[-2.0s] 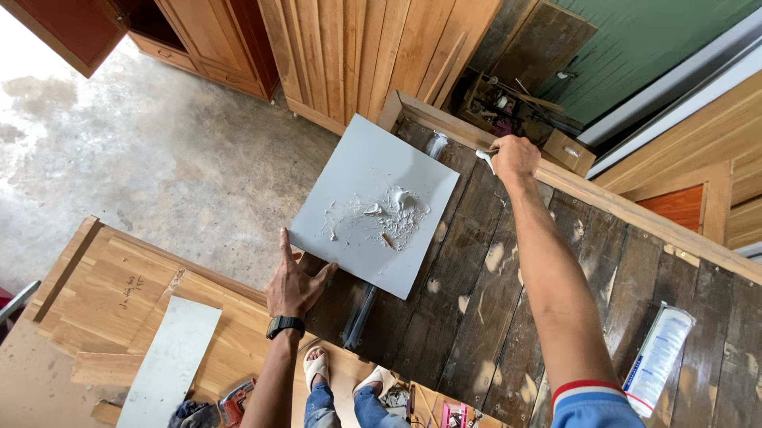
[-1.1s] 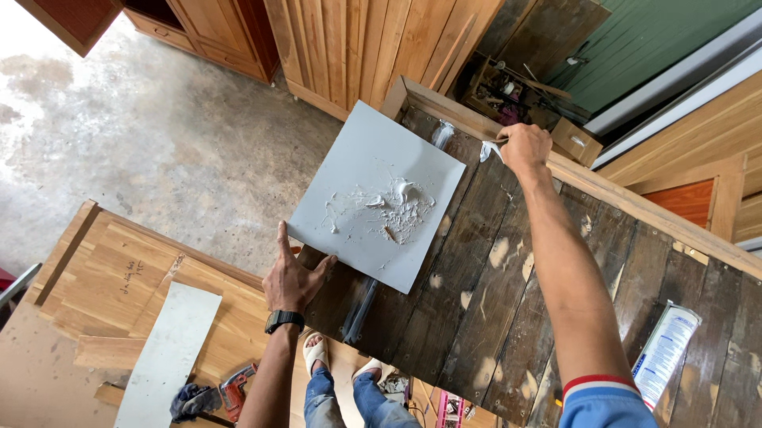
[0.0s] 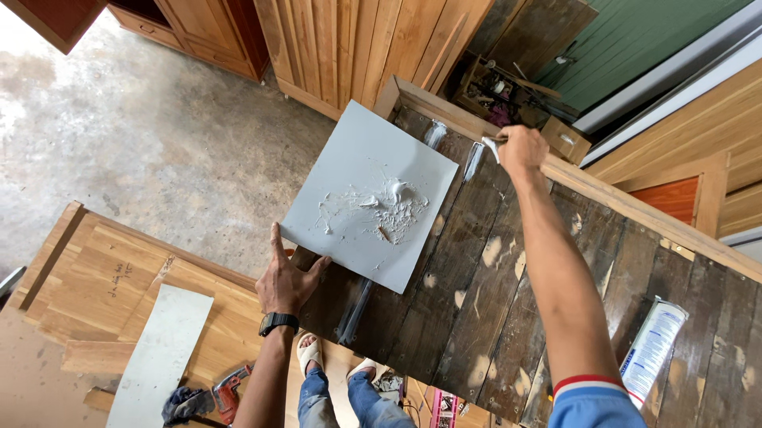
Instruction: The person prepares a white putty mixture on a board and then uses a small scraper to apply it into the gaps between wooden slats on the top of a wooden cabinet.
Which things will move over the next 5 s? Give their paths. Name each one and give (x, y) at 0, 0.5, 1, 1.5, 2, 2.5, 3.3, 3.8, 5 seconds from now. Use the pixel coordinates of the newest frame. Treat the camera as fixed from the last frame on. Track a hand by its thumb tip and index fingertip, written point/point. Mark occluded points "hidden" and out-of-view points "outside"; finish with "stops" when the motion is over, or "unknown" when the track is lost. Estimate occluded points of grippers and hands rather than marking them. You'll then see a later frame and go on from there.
small putty scraper: (493, 144) (478, 155) (483, 185) (489, 139) (490, 139) (480, 149) (481, 188) (459, 189) (405, 185)
left hand: (329, 262)/(273, 228) (331, 261)/(275, 228) (331, 261)/(275, 228) (330, 261)/(275, 228) (330, 261)/(276, 228) (331, 261)/(275, 228) (326, 256)/(275, 228) (304, 249)/(277, 232) (324, 261)/(278, 226)
right hand: (507, 150)/(490, 143) (494, 160)/(478, 158) (503, 193)/(484, 186) (506, 137)/(489, 138) (508, 141)/(492, 138) (500, 157)/(480, 150) (493, 193)/(481, 187) (465, 208)/(468, 203) (418, 197)/(404, 198)

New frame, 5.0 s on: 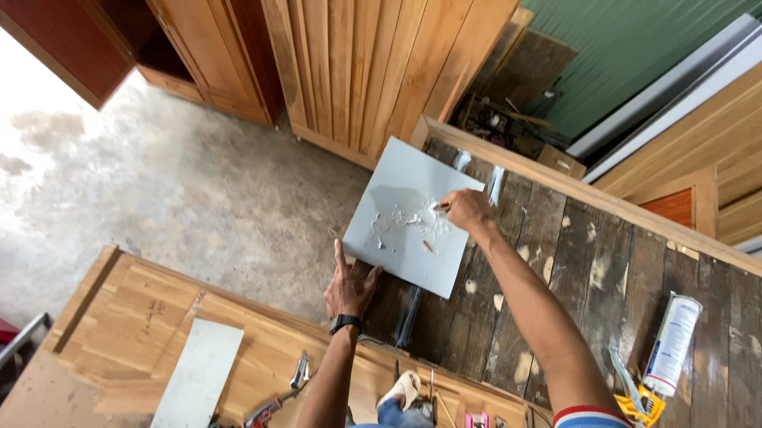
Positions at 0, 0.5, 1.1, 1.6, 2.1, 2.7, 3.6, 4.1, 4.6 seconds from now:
small putty scraper: (441, 207) (485, 215) (493, 205) (495, 201) (488, 215) (497, 220) (496, 193) (489, 212) (482, 242)
right hand: (453, 217)/(439, 219) (484, 226)/(485, 215) (502, 218)/(491, 216) (506, 210)/(494, 210) (500, 220)/(486, 220) (504, 226)/(495, 223) (504, 200)/(494, 195) (496, 216)/(487, 213) (491, 250)/(481, 246)

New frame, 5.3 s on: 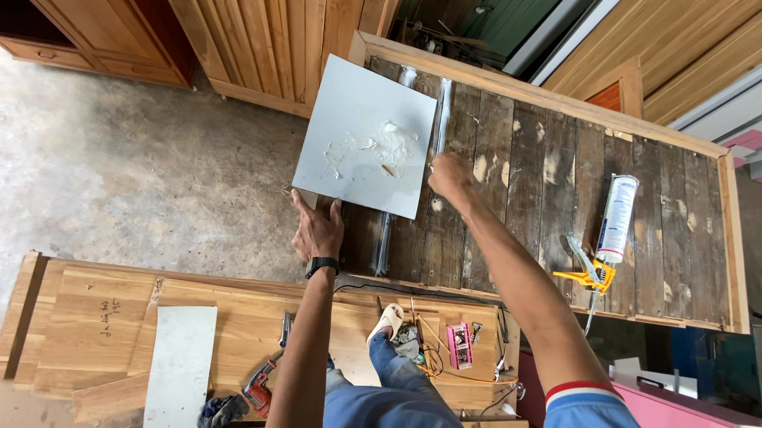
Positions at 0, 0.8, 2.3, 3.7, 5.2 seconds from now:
small putty scraper: (432, 168) (433, 155) (451, 177) (438, 185) (451, 207)
right hand: (437, 185)/(436, 181) (441, 168)/(441, 163) (457, 181)/(453, 173) (446, 186)/(436, 184) (456, 212)/(449, 203)

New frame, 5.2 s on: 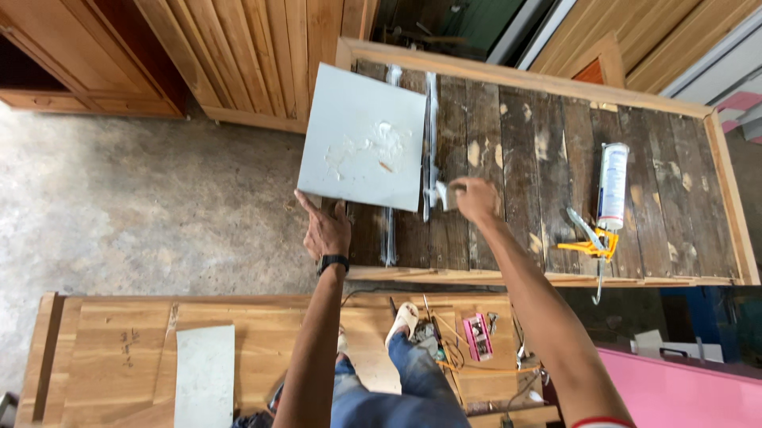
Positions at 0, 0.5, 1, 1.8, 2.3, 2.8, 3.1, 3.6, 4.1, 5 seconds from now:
small putty scraper: (449, 194) (433, 149) (431, 176) (438, 223) (430, 206) (437, 213) (441, 218) (428, 196) (430, 218) (429, 228)
right hand: (455, 198)/(447, 190) (439, 152)/(432, 151) (439, 170)/(435, 181) (449, 224)/(438, 222) (430, 221)/(433, 220) (430, 214)/(432, 223) (448, 220)/(449, 225) (434, 198)/(426, 199) (435, 218)/(433, 225) (433, 243)/(431, 235)

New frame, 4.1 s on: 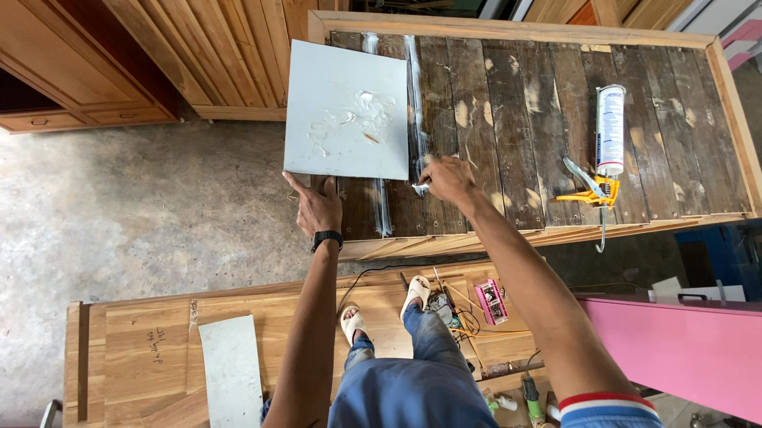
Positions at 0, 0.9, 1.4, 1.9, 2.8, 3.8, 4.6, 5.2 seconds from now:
small putty scraper: (421, 184) (423, 195) (429, 207) (434, 219) (428, 232) (428, 218) (433, 225) (427, 232)
right hand: (427, 184)/(425, 191) (429, 209)/(427, 202) (437, 234)/(436, 229) (444, 244)/(437, 239) (446, 237)/(437, 237) (444, 218)/(430, 218) (442, 242)/(436, 239) (433, 251)/(433, 251)

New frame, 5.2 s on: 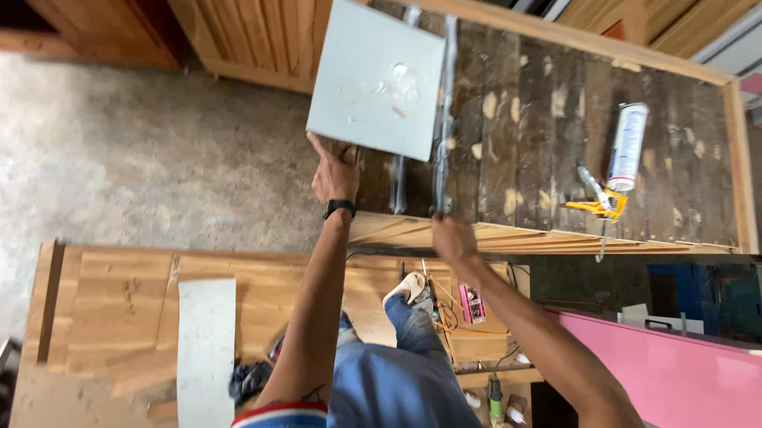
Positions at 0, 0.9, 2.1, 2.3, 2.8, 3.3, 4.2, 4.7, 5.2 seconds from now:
small putty scraper: (437, 218) (451, 204) (438, 161) (436, 188) (432, 255) (470, 171) (449, 14) (444, 22) (452, 56)
right hand: (441, 238)/(439, 238) (454, 226)/(445, 213) (453, 173)/(444, 173) (453, 204)/(445, 209) (448, 266)/(439, 265) (474, 175)/(491, 175) (457, 17)/(443, 15) (456, 30)/(440, 33) (470, 62)/(450, 64)

